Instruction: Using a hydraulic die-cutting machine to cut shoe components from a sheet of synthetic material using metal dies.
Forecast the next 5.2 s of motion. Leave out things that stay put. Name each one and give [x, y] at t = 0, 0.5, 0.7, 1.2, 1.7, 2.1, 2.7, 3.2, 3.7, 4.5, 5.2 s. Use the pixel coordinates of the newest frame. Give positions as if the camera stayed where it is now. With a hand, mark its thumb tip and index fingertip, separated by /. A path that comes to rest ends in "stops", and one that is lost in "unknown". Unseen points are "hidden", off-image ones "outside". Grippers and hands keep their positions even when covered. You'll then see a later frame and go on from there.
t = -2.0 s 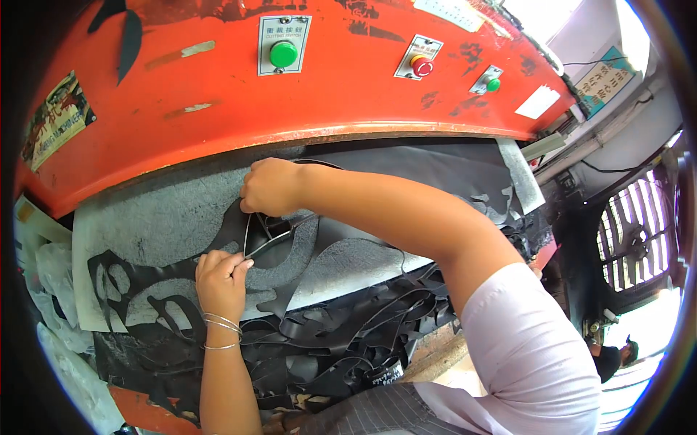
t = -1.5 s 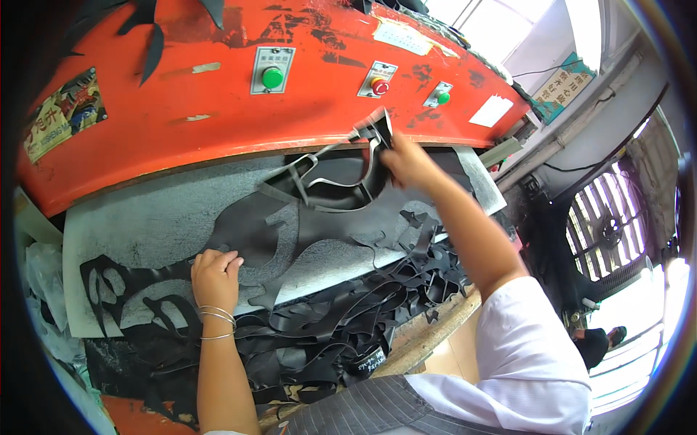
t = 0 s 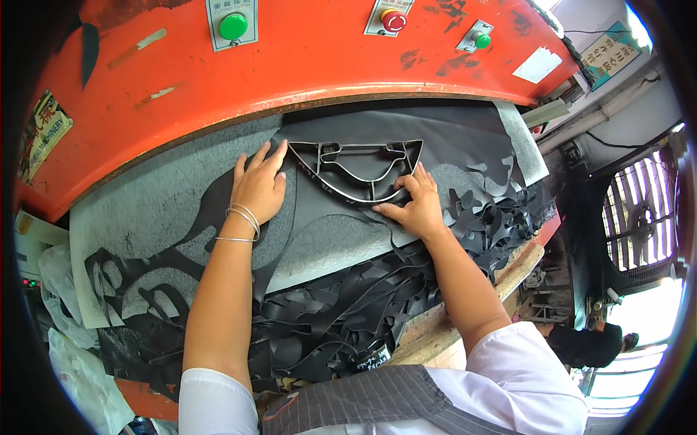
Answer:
large arched metal cutting die: [357, 169] [352, 169] [345, 170] [345, 170] [345, 170] [345, 170] [357, 175] [423, 128] [368, 149] [382, 153] [395, 152]
black synthetic sheet: [332, 207] [331, 206] [328, 217] [328, 217] [328, 217] [328, 217] [328, 217] [328, 217] [328, 217] [328, 217] [354, 187]
sliding press table with cutting board: [321, 277] [333, 269] [346, 278] [346, 278] [370, 279] [358, 272] [359, 269] [359, 269] [359, 269] [359, 269] [390, 261]
left hand: [278, 175]/[283, 142] [280, 176]/[282, 145] [277, 200]/[271, 175] [415, 283]/[382, 303] [433, 373]/[433, 356] [433, 378]/[428, 359] [352, 243]/[337, 215] [351, 217]/[339, 198] [350, 186]/[343, 180] stops
right hand: [376, 210]/[398, 187] [378, 212]/[401, 186] [403, 208]/[427, 165] [583, 129]/[585, 125] [440, 365]/[436, 352] [450, 359]/[441, 350] [360, 212]/[352, 207] [477, 112]/[475, 104] [422, 127]/[419, 121] [455, 164]/[452, 134] [461, 165]/[460, 131]

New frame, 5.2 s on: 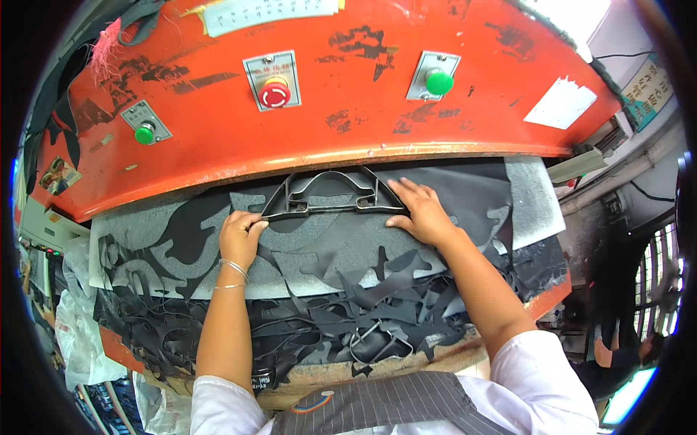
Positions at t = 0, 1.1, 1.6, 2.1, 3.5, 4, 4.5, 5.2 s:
large arched metal cutting die: [330, 196] hidden [331, 241] [331, 200] [434, 366] [465, 225] [437, 193] [436, 185]
black synthetic sheet: [316, 223] [328, 195] stops
sliding press table with cutting board: [327, 299] [332, 283] [335, 276] stops
bunch of curved black cut pieces: hidden hidden hidden hidden hidden hidden [387, 267] [298, 364]
left hand: [265, 225]/[260, 217] [349, 404]/[342, 396] [334, 369]/[327, 362] [267, 212]/[274, 197] [319, 353]/[332, 355] [292, 365]/[282, 350] [413, 242]/[407, 229] [400, 221]/[401, 211]
right hand: [392, 218]/[399, 178] [375, 401]/[373, 386] [384, 353]/[386, 326] [369, 223]/[379, 190] [421, 424]/[425, 362] [471, 267]/[461, 230] [435, 224]/[427, 184] [441, 222]/[456, 203]

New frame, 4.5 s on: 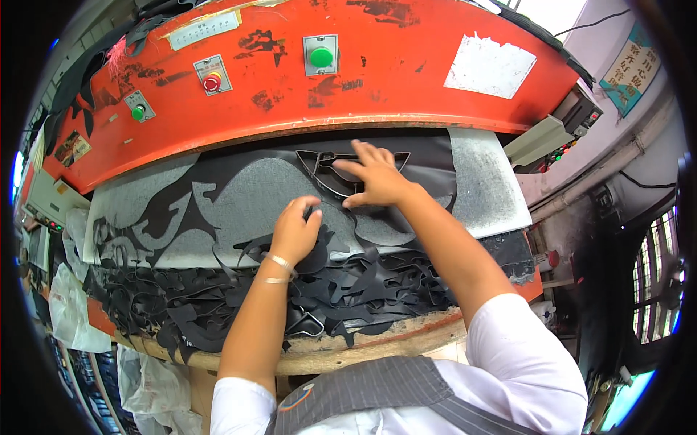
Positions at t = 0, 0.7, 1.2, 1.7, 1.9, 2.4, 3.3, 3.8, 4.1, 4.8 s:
large arched metal cutting die: [351, 174] [356, 169] [354, 188] [354, 188] [354, 188] [354, 188] [386, 143] [392, 156] [384, 152] [389, 148]
sliding press table with cutting board: [300, 270] [300, 270] [300, 270] [300, 270] [299, 269] [309, 269] [342, 252] stops
bunch of curved black cut pieces: [314, 248] [225, 325] stops
left hand: [318, 216]/[315, 205] [320, 202]/[320, 193] [158, 176]/[168, 175] [135, 241]/[143, 253] [295, 366]/[292, 363] [328, 364]/[319, 359] [332, 206]/[331, 193] [335, 171]/[331, 160] [330, 166]/[327, 159] [332, 161]/[331, 155]
right hand: [352, 205]/[342, 166] [363, 205]/[380, 187] [341, 174]/[364, 137] [327, 231]/[344, 218] [359, 373]/[362, 350] [384, 360]/[381, 347] [396, 95]/[391, 86] [423, 144]/[424, 144] [416, 139]/[417, 136] [433, 173]/[435, 145]

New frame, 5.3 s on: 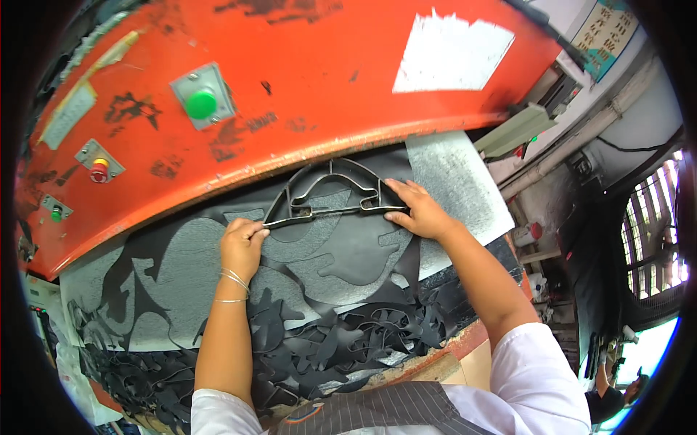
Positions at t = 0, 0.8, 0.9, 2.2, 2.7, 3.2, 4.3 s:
large arched metal cutting die: [331, 196] hidden hidden [327, 202] [538, 246] [487, 383] [415, 426]
black synthetic sheet: [261, 245] [228, 366] [228, 366] [228, 366] [244, 234] [225, 227] [225, 227]
sliding press table with cutting board: [305, 321] [288, 304] stops
left hand: [265, 235]/[259, 225] [151, 370]/[145, 358] [191, 391]/[187, 384] [262, 212]/[270, 196] [305, 236]/[300, 222] [461, 368]/[414, 331] outside
right hand: [389, 220]/[390, 181] [288, 368]/[299, 342] [310, 391]/[317, 365] [360, 220]/[366, 210] [523, 268]/[519, 254] [470, 387]/[462, 373] [429, 404]/[431, 399]

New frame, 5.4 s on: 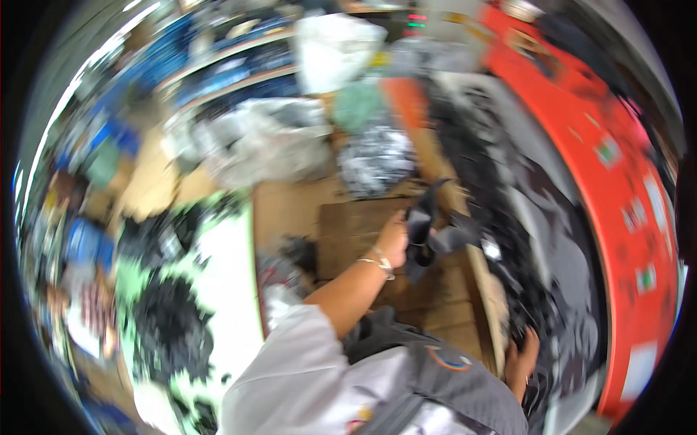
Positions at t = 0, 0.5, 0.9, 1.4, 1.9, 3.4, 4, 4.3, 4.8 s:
small metal cutting die: hidden hidden hidden [537, 216] [537, 148] hidden hidden hidden [548, 142]
sliding press table with cutting board: [495, 217] [495, 217] [495, 217] [495, 217] [495, 217] [495, 217] [517, 182] [522, 194] [480, 264]
bunch of curved black cut pieces: [427, 226] [179, 320] hidden hidden hidden hidden hidden hidden hidden
small black cut piece: hidden hidden hidden hidden [505, 134] [588, 150] [465, 152] hidden hidden
left hand: [414, 215]/[422, 216] [190, 312]/[193, 308] [252, 277]/[255, 275] [541, 229]/[537, 207] [516, 140]/[505, 137] [583, 144]/[582, 143] [471, 147]/[460, 144] [464, 151]/[456, 148] [525, 137]/[521, 136]
right hand: [515, 344]/[528, 326] [503, 314]/[506, 295] [512, 338]/[519, 321] [529, 241]/[532, 231] [525, 153]/[532, 152] [644, 273]/[640, 296] [621, 255]/[625, 268] [530, 138]/[542, 138] [524, 134]/[533, 135]

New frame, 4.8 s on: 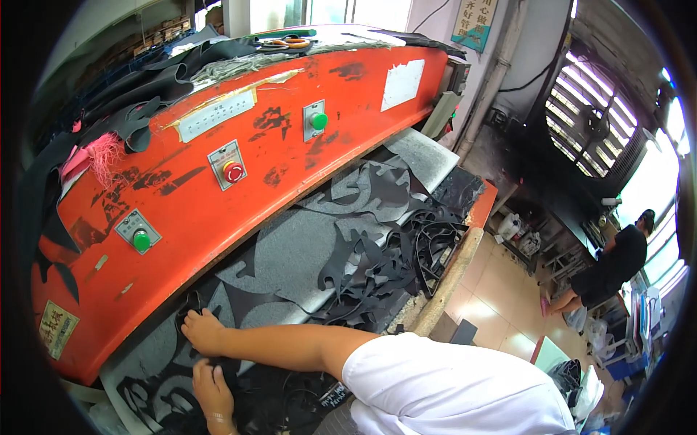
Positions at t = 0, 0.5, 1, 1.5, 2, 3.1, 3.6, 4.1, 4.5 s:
small metal cutting die: [194, 312] [287, 240] [399, 172] [401, 170] [402, 170] [412, 187] stops
sliding press table with cutting board: [310, 299] [310, 299] [310, 299] [310, 299] [310, 299] [310, 299] [310, 299] [397, 290] [384, 281]
small black cut piece: hidden hidden [343, 231] [378, 200] hidden [321, 286] [230, 323] [434, 335] [431, 326]
left hand: [219, 372]/[217, 372] [206, 351]/[204, 349] [346, 229]/[342, 226] [386, 202]/[380, 203] unknown
right hand: [198, 346]/[191, 330] [298, 268]/[290, 251] [395, 199]/[390, 181] [409, 200]/[406, 175] [407, 202]/[406, 177] [418, 207]/[421, 177] [393, 202]/[398, 196] [443, 326]/[435, 316] [419, 240]/[412, 219]

